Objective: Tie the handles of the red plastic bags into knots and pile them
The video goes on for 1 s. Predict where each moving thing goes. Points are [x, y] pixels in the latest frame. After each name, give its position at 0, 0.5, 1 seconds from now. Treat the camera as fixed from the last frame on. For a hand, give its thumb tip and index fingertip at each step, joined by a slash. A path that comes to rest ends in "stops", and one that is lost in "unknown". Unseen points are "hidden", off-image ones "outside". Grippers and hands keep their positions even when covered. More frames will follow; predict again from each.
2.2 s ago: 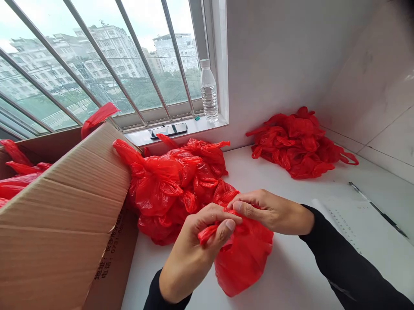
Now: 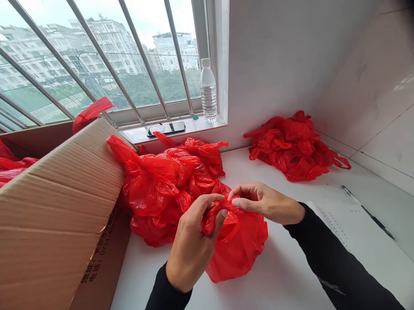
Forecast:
red plastic bag: [238, 239] [234, 237] [239, 252]
left hand: [224, 210]/[224, 199] [204, 229]/[212, 222] [192, 263]/[196, 267]
right hand: [231, 203]/[230, 206] [244, 207]/[249, 212] [270, 217]/[271, 229]

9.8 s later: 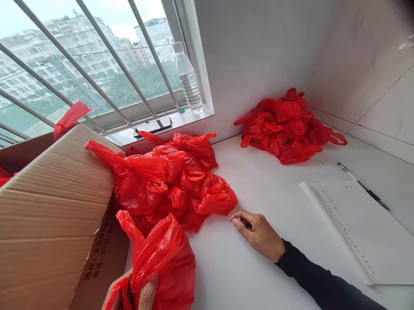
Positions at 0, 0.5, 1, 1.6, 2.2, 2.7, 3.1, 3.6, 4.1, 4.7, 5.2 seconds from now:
red plastic bag: hidden hidden [139, 280] [144, 274] [208, 276] [215, 280] [223, 283] [229, 279] [219, 289] [219, 292] [214, 298]
right hand: [234, 220]/[233, 227] [234, 220]/[233, 228] [234, 225]/[234, 231] [235, 230]/[235, 236] [229, 287]/[223, 283] [229, 285]/[222, 292] [238, 273]/[238, 282] [241, 272]/[243, 267] [240, 271]/[238, 260] [242, 264]/[242, 264] [249, 268]/[263, 279]

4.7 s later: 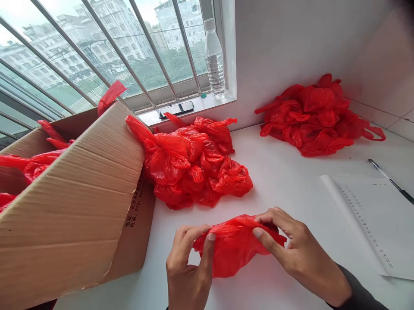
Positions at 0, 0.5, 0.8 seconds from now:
left hand: [211, 237]/[212, 232] [199, 235]/[203, 233] [169, 241]/[185, 242]
right hand: [257, 227]/[255, 228] [263, 229]/[275, 241] [274, 228]/[264, 210]

